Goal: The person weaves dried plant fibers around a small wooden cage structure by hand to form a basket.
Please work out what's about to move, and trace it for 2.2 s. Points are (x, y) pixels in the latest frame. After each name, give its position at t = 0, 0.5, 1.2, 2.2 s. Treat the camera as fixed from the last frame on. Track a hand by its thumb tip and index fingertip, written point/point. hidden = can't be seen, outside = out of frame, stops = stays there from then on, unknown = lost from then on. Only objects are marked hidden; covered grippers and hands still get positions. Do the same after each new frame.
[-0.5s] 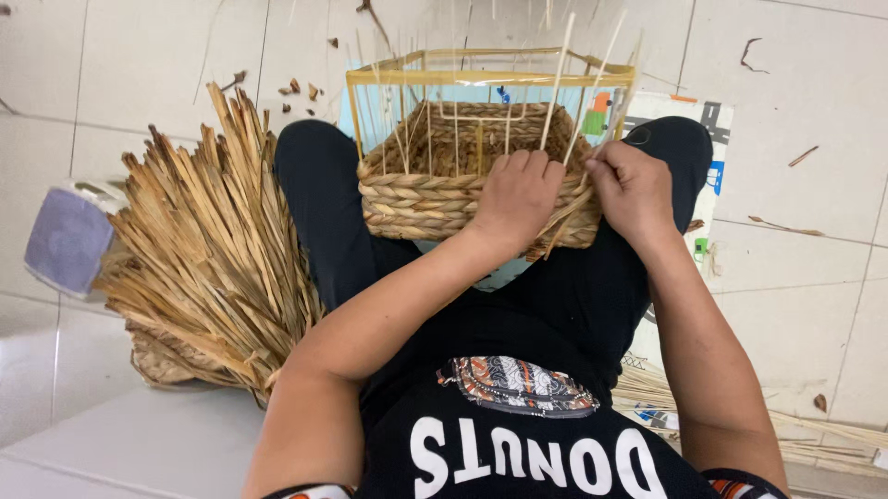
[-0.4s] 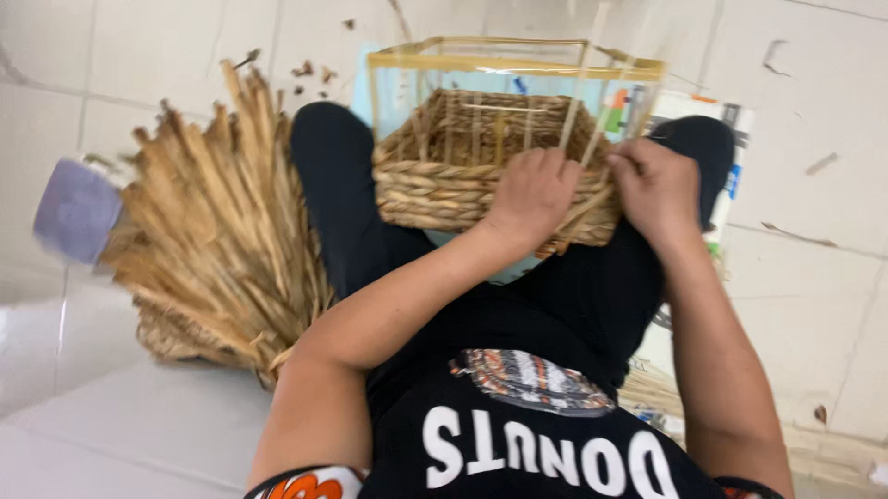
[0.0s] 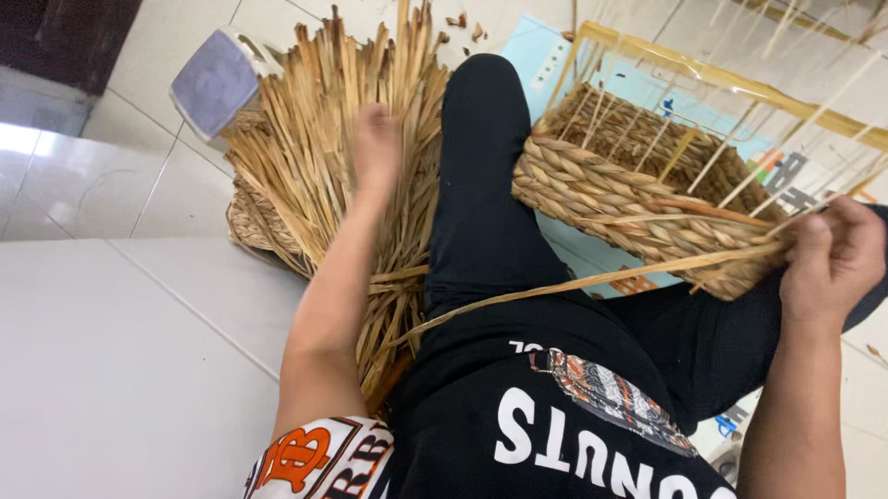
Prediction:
dried plant fiber strand: hidden (358, 187) (445, 238) (539, 187)
left hand: (391, 124)/(388, 118) (346, 170)/(340, 174) (520, 214)/(544, 198) (737, 241)/(759, 224)
right hand: (809, 231)/(814, 221) (824, 235)/(822, 222) (629, 254)/(618, 211) (780, 253)/(787, 240)

